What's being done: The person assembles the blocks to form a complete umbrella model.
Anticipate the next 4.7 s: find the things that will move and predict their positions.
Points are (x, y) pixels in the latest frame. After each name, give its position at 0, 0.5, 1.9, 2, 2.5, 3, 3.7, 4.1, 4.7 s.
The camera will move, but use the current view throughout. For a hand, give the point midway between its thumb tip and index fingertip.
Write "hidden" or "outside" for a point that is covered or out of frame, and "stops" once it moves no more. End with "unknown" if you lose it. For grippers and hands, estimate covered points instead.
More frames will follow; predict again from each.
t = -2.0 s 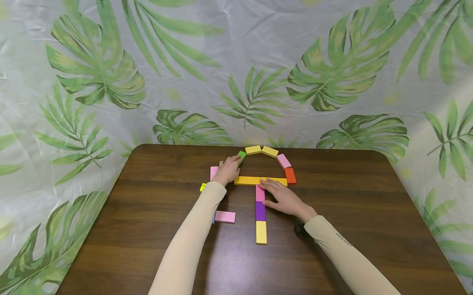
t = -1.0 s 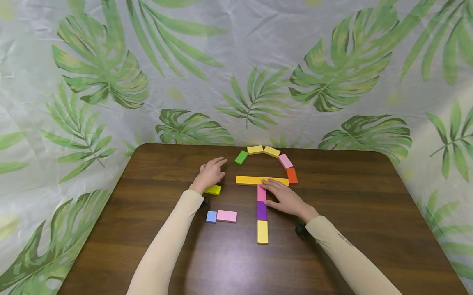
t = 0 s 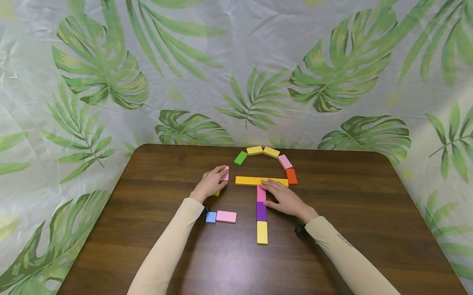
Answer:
left hand: (232, 175) (236, 176) (235, 177) (235, 177) (235, 177) (234, 178) (220, 186) (222, 197) (228, 218)

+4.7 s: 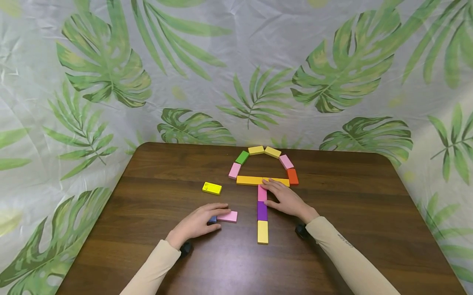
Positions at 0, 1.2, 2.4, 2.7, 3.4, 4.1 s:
light pink rectangular block: (228, 216) (231, 221) (250, 249) (251, 252) stops
left hand: (229, 217) (235, 219) (253, 247) (255, 250) (258, 254) (258, 256)

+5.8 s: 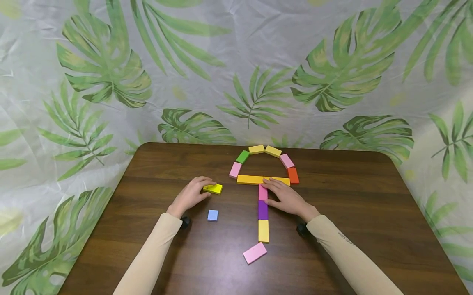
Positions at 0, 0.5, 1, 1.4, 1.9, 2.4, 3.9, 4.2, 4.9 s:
bright yellow rectangular block: (213, 188) (213, 189) (213, 190) (214, 191) (219, 202) (227, 224) (231, 254) stops
left hand: (217, 188) (217, 188) (217, 189) (218, 190) (223, 202) (231, 222) (234, 249) (235, 249) (236, 245)

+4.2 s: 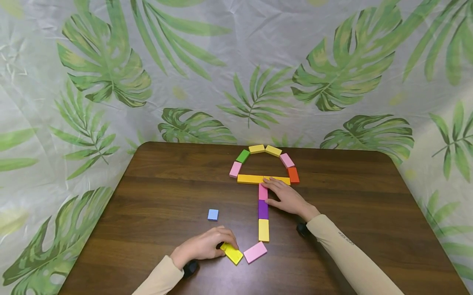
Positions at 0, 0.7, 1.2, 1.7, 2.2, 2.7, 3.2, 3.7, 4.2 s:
small blue square block: (213, 215) (213, 215) (213, 215) (213, 214) (214, 218) (217, 223) (223, 230) stops
left hand: (235, 248) (236, 244) (230, 229) (218, 213) (219, 215) (223, 220) (228, 229) (230, 232) (230, 232)

